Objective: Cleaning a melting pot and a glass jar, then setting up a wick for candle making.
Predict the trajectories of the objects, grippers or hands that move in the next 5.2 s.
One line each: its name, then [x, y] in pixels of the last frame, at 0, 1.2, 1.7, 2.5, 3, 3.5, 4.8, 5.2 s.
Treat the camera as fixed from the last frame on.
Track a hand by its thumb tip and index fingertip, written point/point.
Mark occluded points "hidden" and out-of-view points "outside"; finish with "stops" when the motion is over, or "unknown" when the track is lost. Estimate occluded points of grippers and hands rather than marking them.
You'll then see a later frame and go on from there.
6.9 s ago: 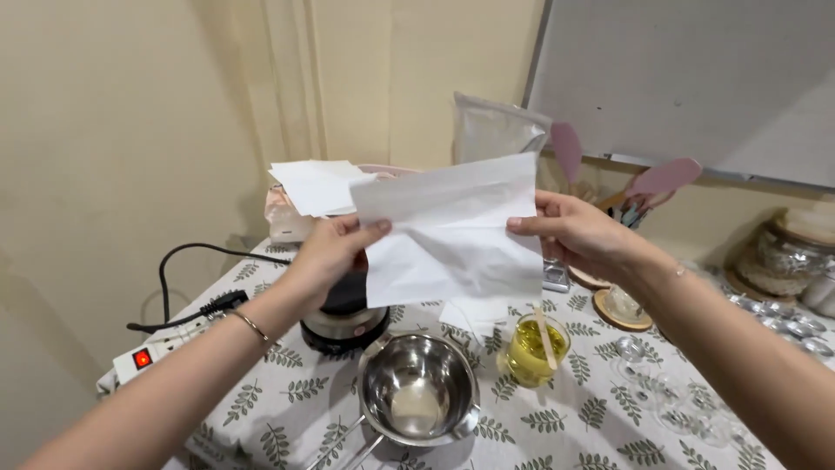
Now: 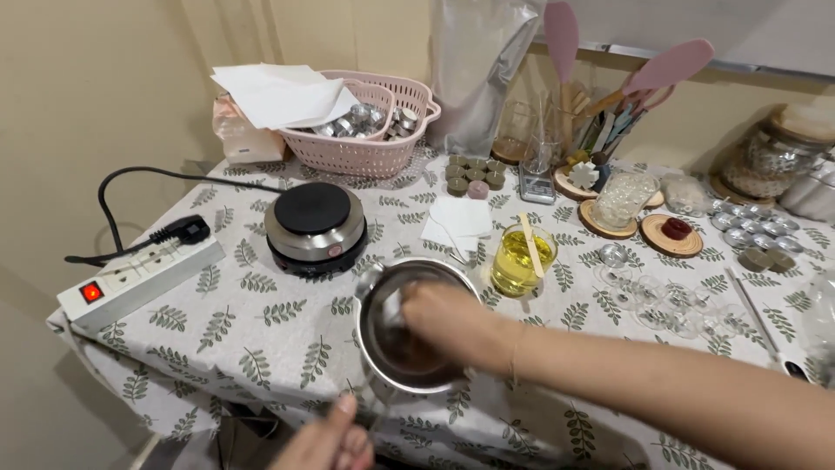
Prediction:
single white tissue: [393, 309] [406, 328] [406, 355] [405, 356] [394, 321] [442, 368] [381, 360] [475, 341]
steel melting pot: [417, 325] [419, 330] [419, 327] [416, 337] [425, 337] [421, 347] [415, 347] [406, 358]
left hand: [341, 395]/[340, 465] [344, 393]/outside [345, 400]/[375, 442] [354, 400]/outside [364, 404]/outside [338, 405]/outside [342, 410]/outside [330, 426]/outside
right hand: [425, 332]/[413, 332] [421, 345]/[416, 338] [421, 362]/[408, 355] [422, 367]/[424, 359] [390, 316]/[385, 320] [445, 380]/[443, 377] [399, 369]/[387, 359] [479, 330]/[454, 314]

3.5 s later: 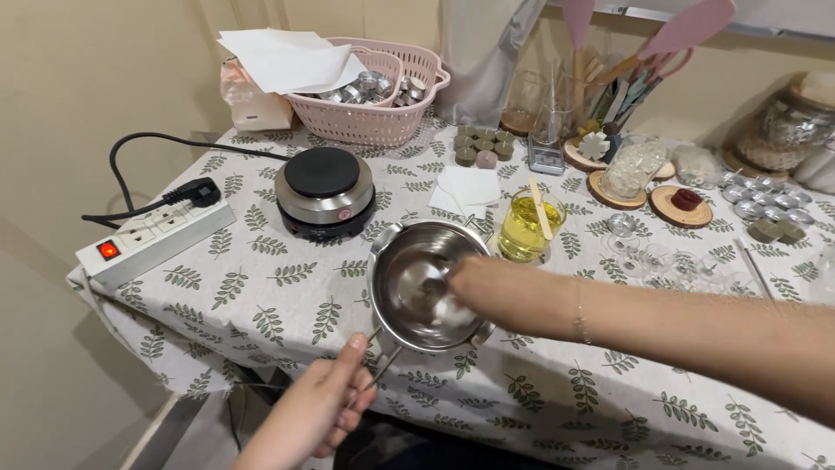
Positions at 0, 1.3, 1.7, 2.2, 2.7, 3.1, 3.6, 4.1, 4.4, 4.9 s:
single white tissue: [451, 305] [394, 299] [485, 268] [494, 288] [411, 302] [398, 293] [387, 279] [415, 299] [375, 319] [433, 284]
steel melting pot: [432, 286] [427, 284] [416, 304] [413, 298] [420, 297] [414, 294] [420, 297] [423, 296] [424, 299] [423, 306]
left hand: [355, 335]/[352, 403] [359, 337]/[339, 406] [346, 362]/[333, 420] [345, 353]/[331, 418] [346, 352]/[333, 415] [344, 351]/[333, 415] [353, 353]/[342, 415] [350, 355]/[340, 419] [355, 359]/[333, 424] [338, 346]/[322, 417]
right hand: [454, 316]/[452, 314] [411, 308]/[399, 299] [488, 256]/[465, 246] [511, 261]/[495, 239] [442, 267]/[419, 282] [425, 310]/[412, 300] [422, 315]/[412, 300] [443, 319]/[430, 310] [384, 310]/[384, 321] [460, 322]/[456, 321]

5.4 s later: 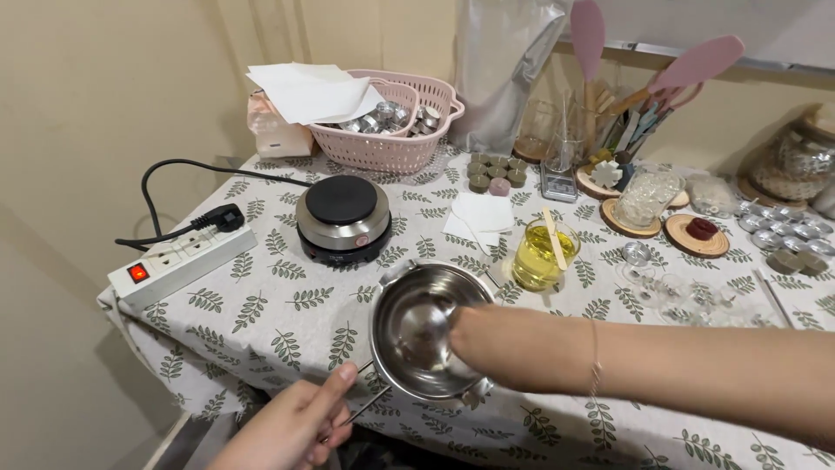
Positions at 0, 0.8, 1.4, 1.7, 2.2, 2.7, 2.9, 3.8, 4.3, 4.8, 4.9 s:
single white tissue: [458, 350] [422, 320] [422, 306] [410, 296] [387, 325] [464, 325] [425, 305] [392, 290] [402, 285] [423, 233] [442, 240]
steel melting pot: [434, 329] [441, 318] [432, 311] [430, 311] [433, 309] [445, 326] [450, 334] [438, 325] [448, 333] [431, 315] [418, 310]
left hand: [351, 370]/[324, 438] [358, 358]/[337, 428] [360, 355]/[343, 424] [362, 356]/[341, 426] [365, 362]/[346, 433] [365, 367]/[343, 435] [368, 371]/[341, 445] [370, 378]/[348, 449] [372, 381]/[351, 457] [348, 365]/[331, 439] [345, 375]/[330, 449]
right hand: [484, 355]/[481, 355] [444, 349]/[445, 341] [433, 316]/[433, 315] [433, 323]/[425, 320] [397, 320]/[397, 320] [491, 346]/[479, 342] [470, 319]/[476, 309] [409, 302]/[402, 279] [423, 296]/[418, 274] [438, 261]/[433, 244] [460, 256]/[459, 248]

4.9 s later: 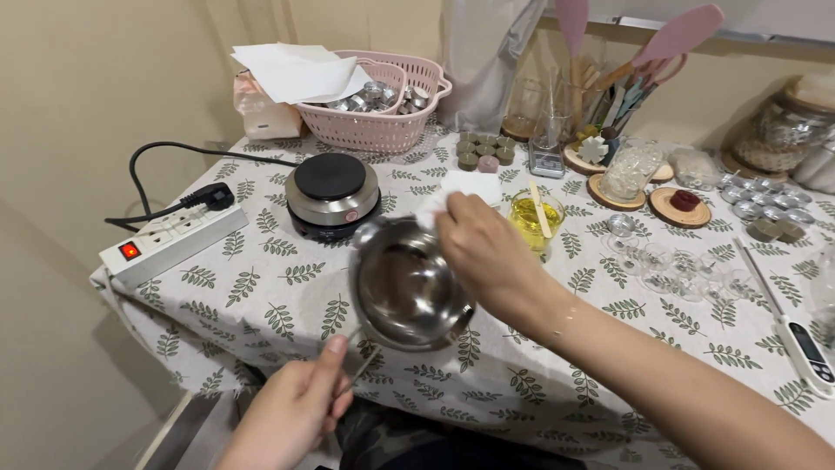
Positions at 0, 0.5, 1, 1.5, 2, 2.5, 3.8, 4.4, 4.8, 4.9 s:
single white tissue: [432, 211] [622, 258] outside outside outside outside hidden hidden hidden hidden
steel melting pot: [411, 283] [423, 264] [587, 376] outside outside outside [462, 362] [455, 334] stops
left hand: [341, 347]/[329, 418] [330, 335]/[328, 406] [458, 403]/[435, 465] outside outside outside [394, 452]/outside [398, 418]/[427, 456] stops
right hand: [450, 227]/[449, 219] [648, 266]/[613, 245] outside/[785, 320] outside outside outside [643, 405]/[620, 402] [580, 372]/[558, 372] [598, 380]/[562, 360] [597, 379]/[563, 363]

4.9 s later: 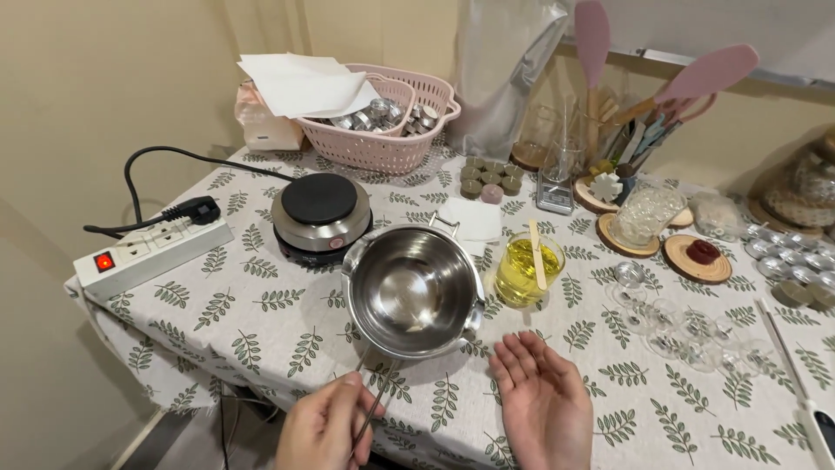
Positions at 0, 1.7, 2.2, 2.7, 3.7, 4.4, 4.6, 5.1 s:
steel melting pot: [412, 291] [380, 279] stops
black power plug with cord: [200, 210] [167, 202] [166, 214] [177, 213] [179, 212] [180, 213] [178, 209] [178, 206]
left hand: [353, 371]/[376, 413] [155, 199]/[157, 185] [38, 225]/[38, 230] [159, 211]/[160, 200] [180, 212]/[170, 203] [181, 211]/[163, 209] stops
right hand: [553, 353]/[524, 336] outside/[182, 450] [115, 258]/[106, 241] [107, 266]/[104, 236] [121, 272]/[117, 251] [133, 274]/[121, 257] [139, 270]/[131, 255] [143, 266]/[142, 255]

